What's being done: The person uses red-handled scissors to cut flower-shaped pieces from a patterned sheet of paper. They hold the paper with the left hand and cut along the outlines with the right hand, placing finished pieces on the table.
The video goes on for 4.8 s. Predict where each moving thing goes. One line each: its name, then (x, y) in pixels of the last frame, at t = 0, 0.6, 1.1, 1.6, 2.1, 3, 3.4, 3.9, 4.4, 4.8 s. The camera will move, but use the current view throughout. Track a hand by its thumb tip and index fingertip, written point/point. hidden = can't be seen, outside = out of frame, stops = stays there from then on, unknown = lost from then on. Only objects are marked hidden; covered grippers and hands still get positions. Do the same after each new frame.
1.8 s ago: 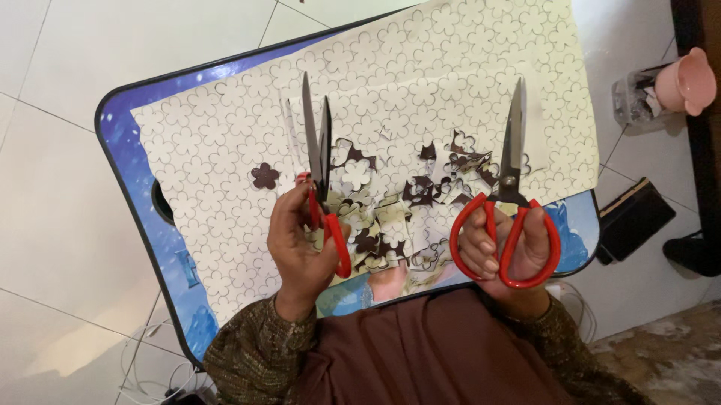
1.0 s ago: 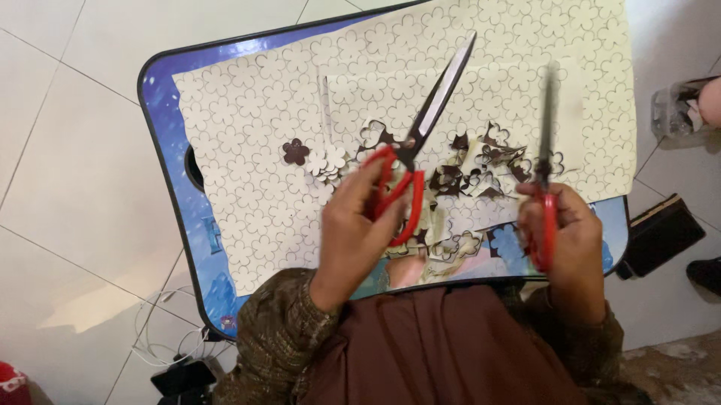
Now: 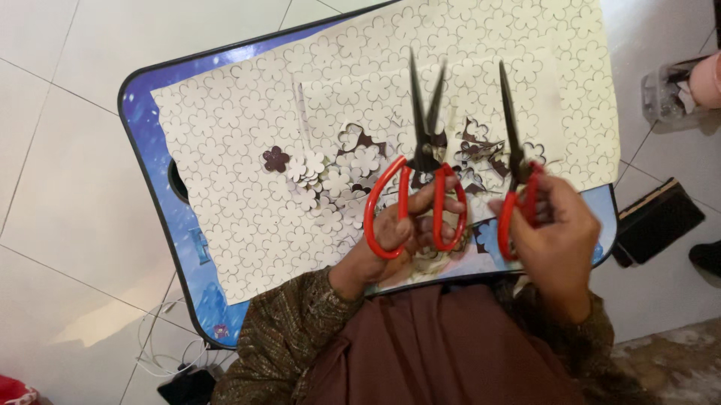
red-handled scissors: (424, 155) (421, 164) (511, 193) (525, 199) (537, 202) (484, 221) (462, 224) (449, 227) stops
small white paper flower piece: hidden hidden hidden hidden hidden (367, 202) (358, 185) (395, 198) (410, 198) (414, 200)
left hand: (410, 223)/(452, 179) (452, 242)/(442, 182) (467, 228)/(480, 191) (382, 209)/(376, 194) (384, 226)/(372, 216) (369, 212)/(354, 193) (351, 196)/(342, 192) (392, 204)/(385, 168) (411, 212)/(408, 177) (414, 210)/(405, 179)
right hand: (497, 203)/(519, 184) (523, 206)/(547, 194) (500, 240)/(486, 200) (547, 227)/(486, 224) (582, 233)/(486, 236) (548, 237)/(450, 271) (509, 251)/(429, 257) (449, 278)/(426, 230) (448, 277)/(423, 234) (452, 277)/(426, 239)

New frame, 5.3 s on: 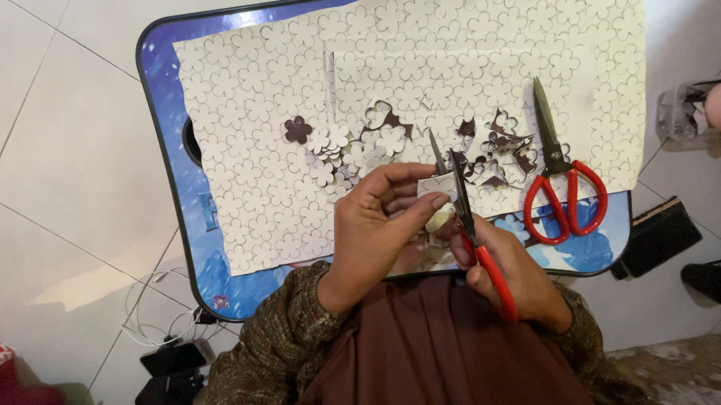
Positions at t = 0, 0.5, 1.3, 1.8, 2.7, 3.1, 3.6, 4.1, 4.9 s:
red-handled scissors: (465, 222) (466, 222) (465, 226) (461, 230) (455, 234) (456, 228) (458, 221) stops
left hand: (436, 200)/(430, 169) (435, 200)/(429, 172) (431, 203)/(427, 170) (420, 199)/(417, 173) (412, 192)/(400, 181) (422, 197)/(410, 177) (438, 202)/(431, 201) (439, 204)/(430, 202) (439, 207)/(437, 189)
right hand: (471, 273)/(442, 232) (472, 273)/(441, 234) (475, 275)/(452, 248) (468, 280)/(459, 259) (467, 283)/(462, 266) (470, 275)/(446, 255) (470, 274)/(435, 249) (468, 273)/(440, 247) (469, 273)/(438, 241)

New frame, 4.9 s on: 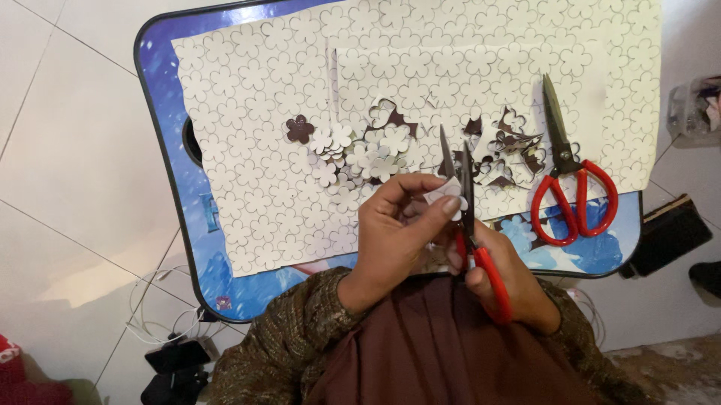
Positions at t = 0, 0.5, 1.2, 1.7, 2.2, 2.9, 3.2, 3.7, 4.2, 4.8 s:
small white paper flower piece: (446, 197) (449, 205) (434, 199) (434, 190) (435, 193) (429, 189) (426, 189) (422, 191) (435, 190) (437, 192)
left hand: (445, 207)/(443, 188) (448, 210)/(442, 188) (431, 200)/(420, 174) (437, 200)/(419, 157) (439, 207)/(421, 162) (425, 198)/(404, 156) (421, 196)/(399, 155) (414, 192)/(394, 153) (430, 204)/(422, 178) (433, 198)/(421, 193)
right hand: (476, 275)/(443, 240) (491, 278)/(446, 244) (482, 276)/(454, 261) (478, 271)/(447, 248) (483, 274)/(451, 253) (479, 278)/(461, 263) (479, 281)/(466, 268) (472, 283)/(468, 270) (480, 273)/(446, 254) (470, 273)/(438, 248)

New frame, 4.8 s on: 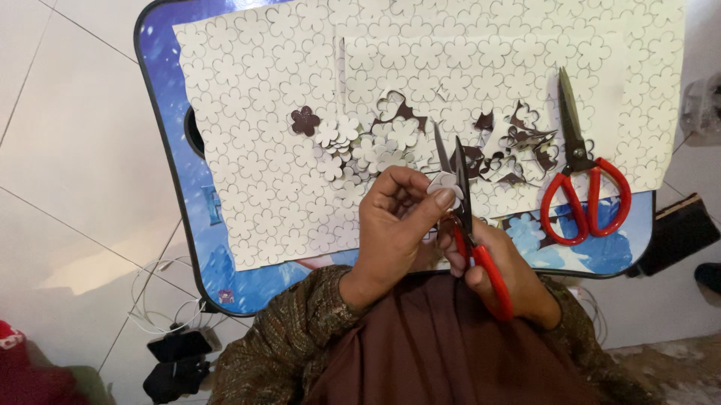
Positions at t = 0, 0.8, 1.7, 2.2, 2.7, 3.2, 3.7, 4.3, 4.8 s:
small white paper flower piece: (445, 189) (447, 186) (451, 200) (441, 202) (429, 203) (437, 185) (439, 195) (431, 186) (426, 185)
left hand: (441, 195)/(428, 190) (448, 196)/(436, 192) (445, 202)/(435, 177) (434, 202)/(424, 166) (421, 205)/(400, 138) (442, 196)/(414, 147) (446, 206)/(421, 151) (429, 195)/(401, 143) (421, 186)/(388, 135)
right hand: (478, 274)/(443, 246) (467, 266)/(448, 243) (490, 275)/(448, 246) (488, 275)/(456, 257) (485, 281)/(475, 270) (485, 270)/(451, 249) (489, 273)/(456, 252) (477, 274)/(464, 260) (476, 278)/(466, 265)

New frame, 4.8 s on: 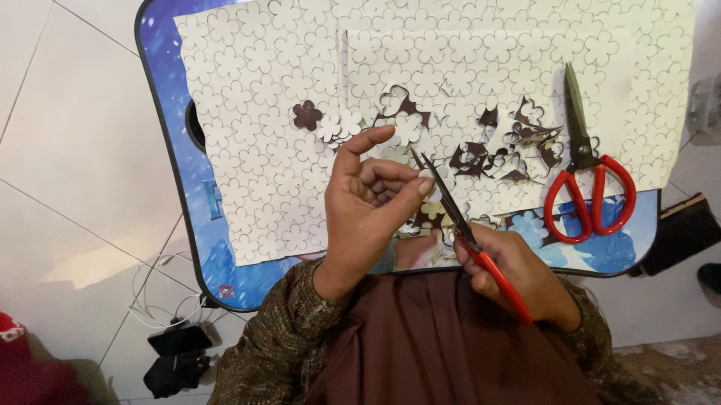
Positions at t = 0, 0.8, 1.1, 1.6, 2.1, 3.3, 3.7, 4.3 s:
red-handled scissors: (462, 225) (469, 222) (473, 220) (471, 216) (474, 223) (466, 223) (490, 221) (632, 172)
small white paper flower piece: (429, 183) (443, 189) (451, 196) (453, 194) (457, 205) (434, 200) (398, 178) (349, 125)
left hand: (424, 184)/(391, 132) (437, 197)/(426, 168) (453, 210)/(445, 188) (455, 205)/(444, 203) (456, 205)/(451, 185) (429, 199)/(418, 178) (392, 172)/(386, 153) (391, 182)/(392, 156)
right hand: (478, 278)/(468, 264) (490, 271)/(451, 252) (495, 275)/(451, 249) (481, 271)/(454, 249) (491, 278)/(452, 243) (483, 276)/(467, 261) (498, 268)/(478, 256) (580, 202)/(632, 210)

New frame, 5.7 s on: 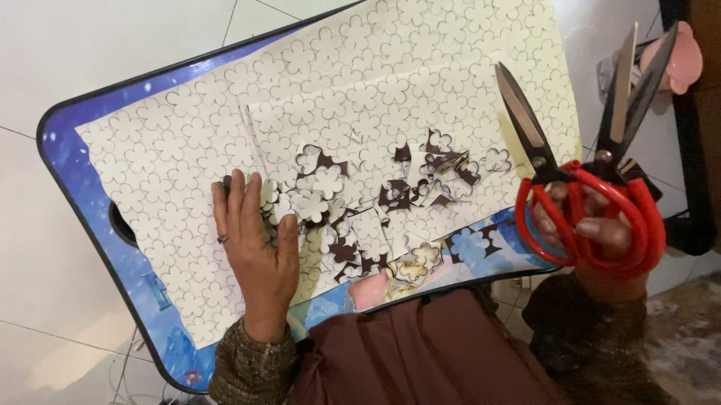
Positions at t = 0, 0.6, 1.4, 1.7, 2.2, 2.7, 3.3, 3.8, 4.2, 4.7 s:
red-handled scissors: (605, 160) (545, 155) (483, 187) (455, 187) (458, 186) (507, 181) (537, 158) (701, 200) hidden hidden
red-handled scissors: (543, 164) (531, 148) (531, 141) (531, 141) (531, 141) (531, 141) (539, 155) (694, 188) hidden hidden
dark brown flower cutout: (229, 185) (229, 185) (232, 184) (202, 183) (193, 191) stops
left hand: (291, 213)/(256, 178) (297, 210)/(264, 175) (348, 216)/(321, 177) (300, 210)/(285, 182) (337, 214)/(290, 170) (271, 226)/(200, 198) (257, 229)/(192, 200) (245, 225)/(180, 198) (248, 219)/(182, 193) (223, 261)/(165, 232)
right hand: (586, 213)/(585, 184) (525, 190)/(560, 174) (472, 219)/(505, 204) (445, 215)/(474, 195) (444, 210)/(476, 194) (486, 205)/(516, 204) (525, 192)/(551, 186) (666, 209)/(683, 201) (540, 173)/(548, 171) (531, 182)/(543, 178)

